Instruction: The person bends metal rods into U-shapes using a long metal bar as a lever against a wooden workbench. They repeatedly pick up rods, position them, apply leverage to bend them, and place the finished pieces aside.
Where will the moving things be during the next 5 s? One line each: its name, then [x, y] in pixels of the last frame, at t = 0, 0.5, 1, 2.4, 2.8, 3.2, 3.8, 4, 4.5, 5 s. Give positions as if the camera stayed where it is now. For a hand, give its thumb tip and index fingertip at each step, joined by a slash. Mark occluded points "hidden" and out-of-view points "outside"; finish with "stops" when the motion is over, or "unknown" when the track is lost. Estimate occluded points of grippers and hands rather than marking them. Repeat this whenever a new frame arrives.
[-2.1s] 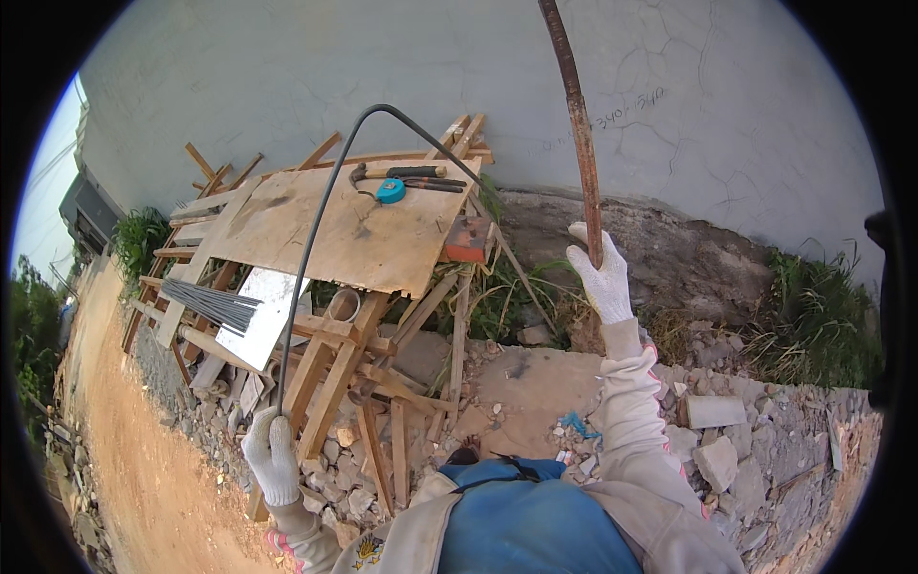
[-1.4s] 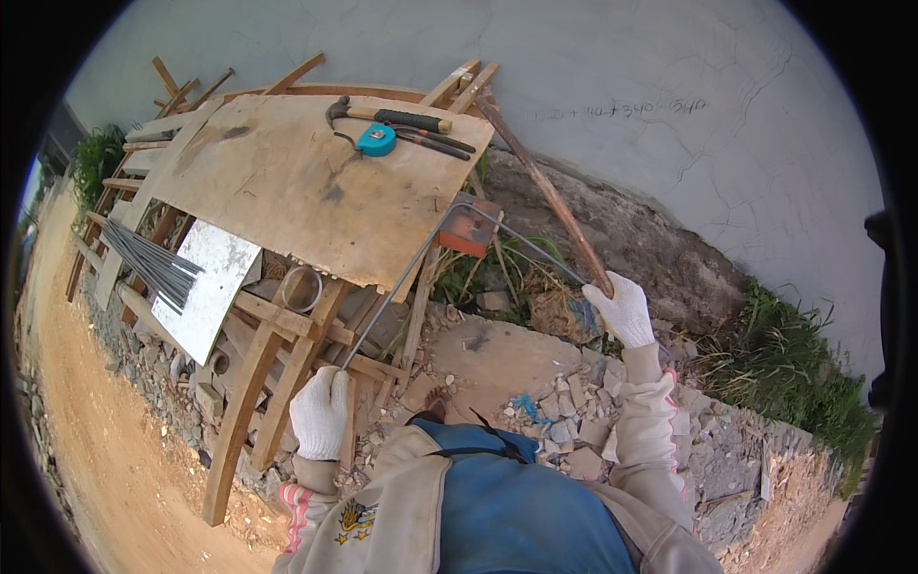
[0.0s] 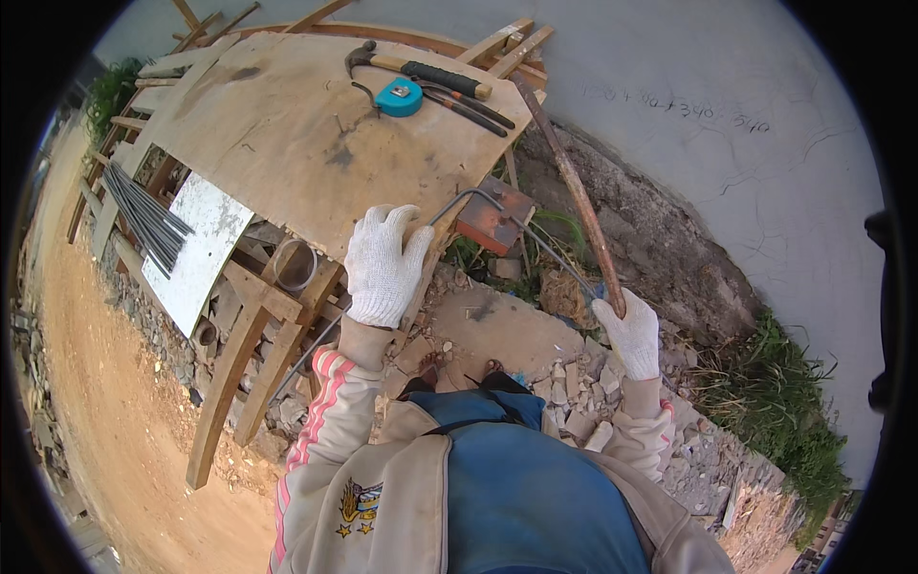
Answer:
bent grey steel rod: [466, 194] [465, 191] [465, 190] [470, 185] [486, 179] [490, 182] stops
long rusty bending bar: [581, 198] [608, 202] [606, 249] [619, 239] [622, 310] [620, 292] [641, 313] [636, 313] [634, 304] [620, 306]
left hand: [426, 232]/[413, 217] [449, 197]/[442, 191] [450, 199]/[437, 193] [451, 193]/[439, 186] [460, 186]/[451, 179] [467, 186]/[459, 180] stops
right hand: [598, 302]/[611, 305] [651, 319]/[660, 314] [677, 291]/[693, 288] [681, 267]/[688, 263] [650, 365]/[664, 374] [667, 371]/[687, 373] [684, 377]/[705, 374] [695, 391]/[705, 393] [702, 392]/[715, 398] [683, 408]/[695, 410]

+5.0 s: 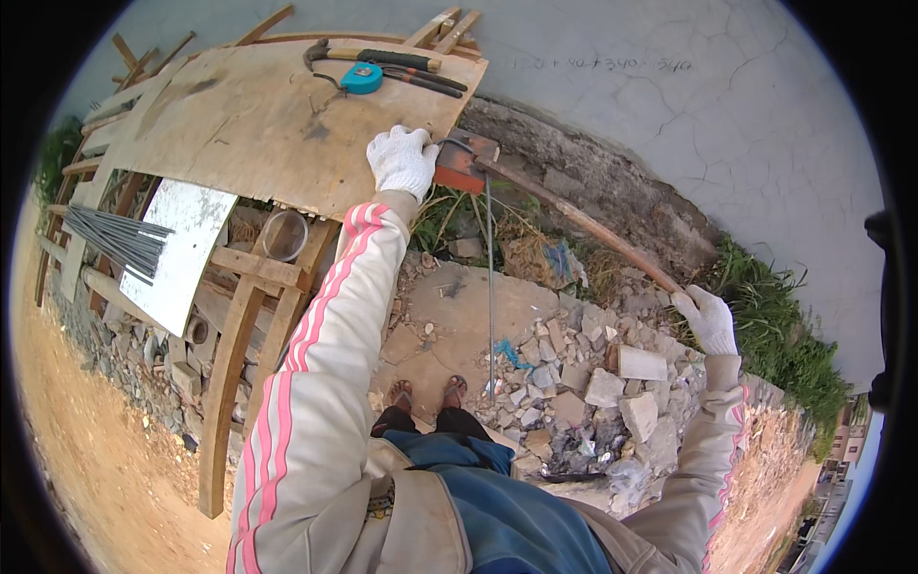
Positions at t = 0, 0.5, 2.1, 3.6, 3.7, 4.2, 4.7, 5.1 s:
bent grey steel rod: [455, 142] [462, 144] [452, 146] [486, 39] [465, 3] [405, 91] [392, 113] [373, 113]
long rusty bending bar: [591, 225] [572, 258] [543, 280] [624, 199] [611, 190] [512, 145] [476, 119] [440, 107]
left hand: [434, 149]/[425, 146] [439, 147]/[427, 143] [405, 264]/[402, 247] [435, 195]/[433, 208] [431, 179]/[439, 199] [437, 204]/[438, 212] [449, 182]/[446, 180] [402, 139]/[373, 122]
right hand: [674, 298]/[685, 301] [630, 353]/[642, 364] [566, 382]/[578, 398] [540, 302]/[541, 297] [519, 281]/[515, 267] [525, 234]/[522, 232] [509, 180]/[516, 186] [483, 165]/[491, 171]

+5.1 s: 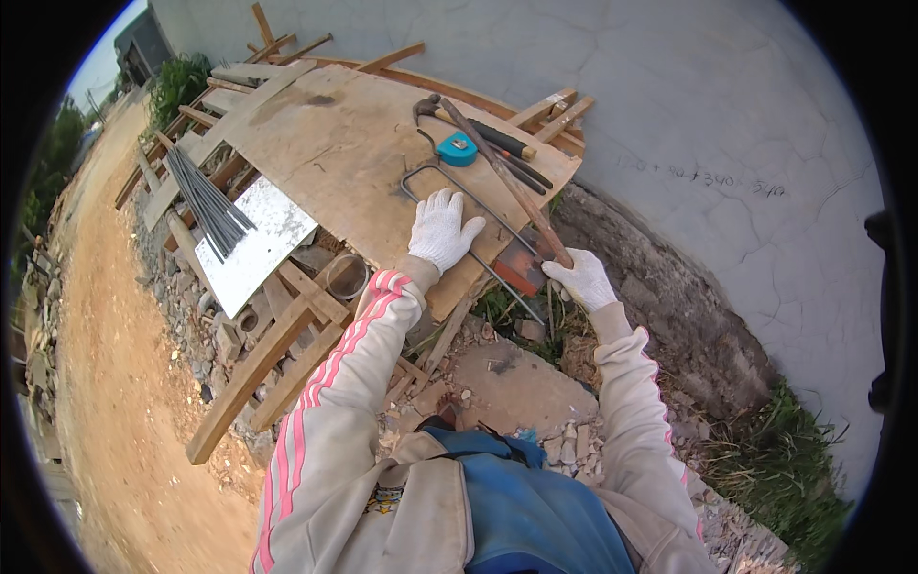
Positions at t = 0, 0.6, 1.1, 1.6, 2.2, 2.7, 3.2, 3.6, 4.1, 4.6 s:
bent grey steel rod: [459, 188] [471, 197] [476, 205] [469, 207] [467, 205] [468, 205] [474, 206] [483, 205] [493, 202] [497, 204]
long rusty bending bar: [522, 198] [537, 202] [628, 239] [631, 308] [626, 268] [625, 285] [616, 324] [608, 344] [593, 385] [605, 359]
left hand: [479, 221]/[458, 195] [483, 204]/[452, 176] [475, 199]/[433, 167] [468, 197]/[427, 165] [468, 196]/[428, 163] [467, 196]/[428, 163] [470, 197]/[431, 161] [478, 197]/[436, 163] [487, 193]/[442, 162] [490, 195]/[445, 162]
right hand: [547, 268]/[554, 274] [560, 287]/[568, 292] [637, 326]/[649, 331] [674, 332]/[692, 329] [672, 263]/[680, 259] [669, 282]/[684, 284] [659, 353]/[668, 352] [643, 397]/[652, 401] [597, 443]/[612, 453] [616, 424]/[630, 435]

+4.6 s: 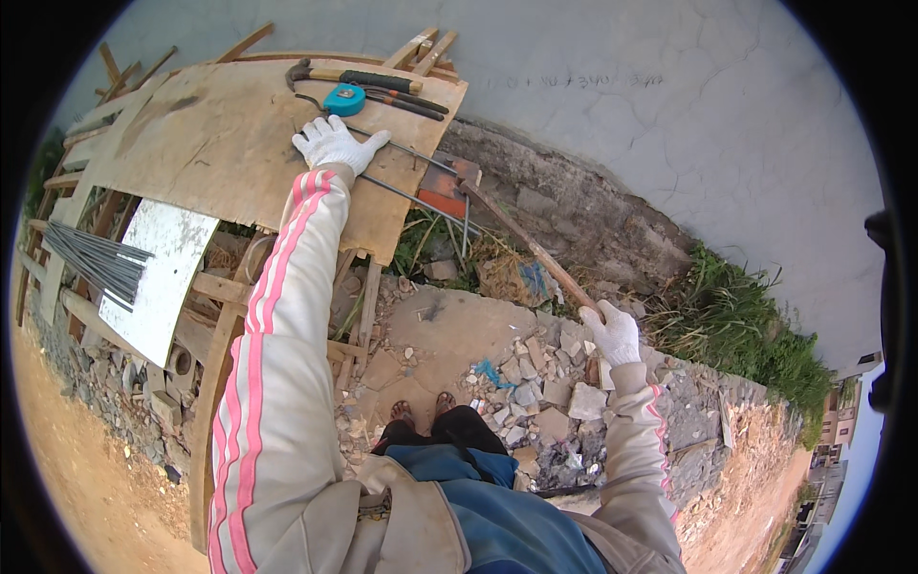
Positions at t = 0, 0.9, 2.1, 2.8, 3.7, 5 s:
bent grey steel rod: [393, 145] [389, 147] [400, 145] [399, 144] [378, 153] [384, 168]
long rusty bending bar: [545, 258] [542, 257] [534, 294] [515, 299] [507, 237] [496, 163]
left hand: [385, 137]/[329, 120] [381, 138]/[325, 118] [391, 137]/[334, 118] [389, 136]/[333, 119] [370, 147]/[365, 134] [343, 183]/[340, 173]
right hand: [580, 312]/[596, 319] [578, 310]/[593, 316] [566, 390]/[580, 398] [539, 402]/[555, 425] [500, 284]/[509, 286] [485, 197]/[495, 199]

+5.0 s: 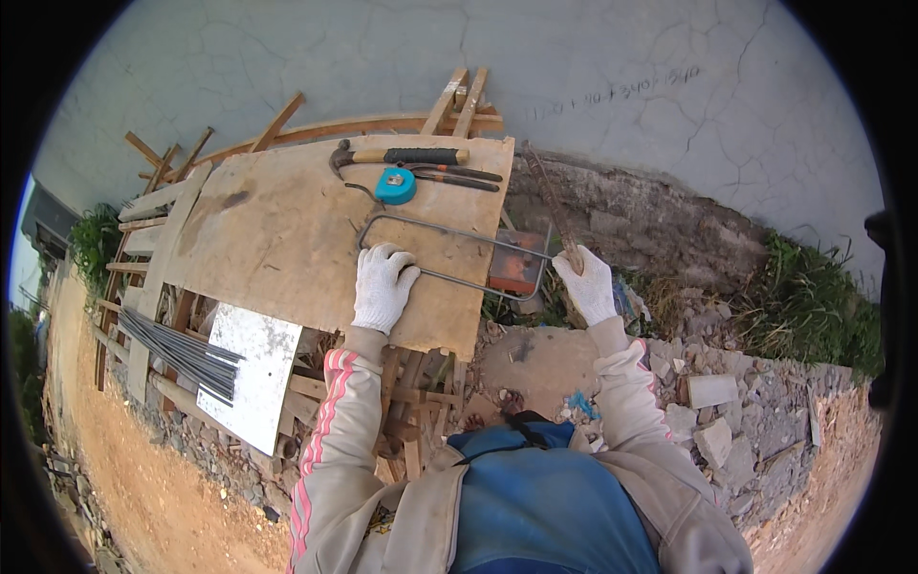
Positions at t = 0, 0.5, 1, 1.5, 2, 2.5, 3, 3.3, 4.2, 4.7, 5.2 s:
long rusty bending bar: [559, 222] [551, 223] [562, 224] [612, 278] [634, 266] [617, 214] [618, 217] [613, 216] [618, 228] [635, 255] [629, 315]
left hand: [414, 271]/[409, 262] [440, 249]/[403, 227] [449, 235]/[400, 212] [451, 229]/[396, 211] [448, 227]/[389, 215] [443, 226]/[385, 214] [440, 227]/[384, 214] [439, 228]/[383, 214] [439, 228]/[383, 215] [442, 227]/[384, 213] [453, 219]/[391, 207]
right hand: [555, 262]/[565, 260] [550, 262]/[561, 258] [551, 263]/[559, 262] [626, 325]/[630, 324] [642, 277]/[652, 274] [618, 225]/[626, 211] [620, 227]/[629, 214] [615, 226]/[624, 211] [616, 241]/[631, 225] [624, 267]/[647, 259] [617, 315]/[640, 324]

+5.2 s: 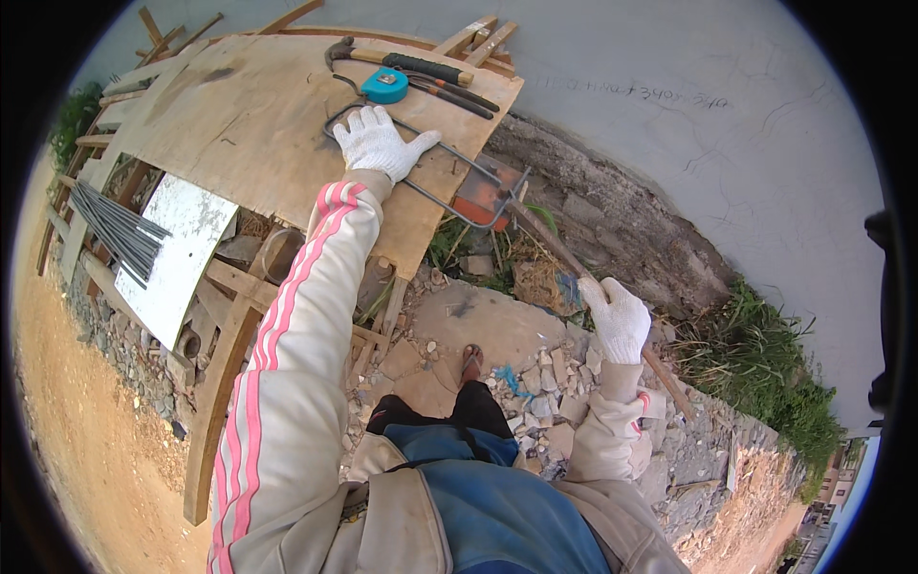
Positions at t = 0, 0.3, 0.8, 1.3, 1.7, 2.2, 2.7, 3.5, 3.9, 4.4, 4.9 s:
long rusty bending bar: [594, 287] [585, 301] [558, 323] [546, 343] [551, 364] [526, 356] [534, 373] [461, 370] [427, 348] [415, 335] [586, 336]
left hand: [434, 137]/[374, 110] [445, 136]/[383, 106] [448, 136]/[386, 108] [427, 131]/[374, 109] [418, 126]/[369, 106] [442, 134]/[383, 104] [448, 143]/[393, 107] [445, 150]/[403, 113] [448, 159]/[414, 117] [441, 159]/[412, 116] [408, 124]/[389, 104]
right hand: [581, 283]/[602, 301] [575, 293]/[590, 313] [549, 312]/[564, 328] [564, 427]/[570, 426] [579, 476]/[565, 484] [527, 514]/[511, 528] [530, 529]/[513, 540] [405, 508]/[397, 517] [339, 471]/[336, 478] [317, 449]/[315, 457] [455, 522]/[462, 524]

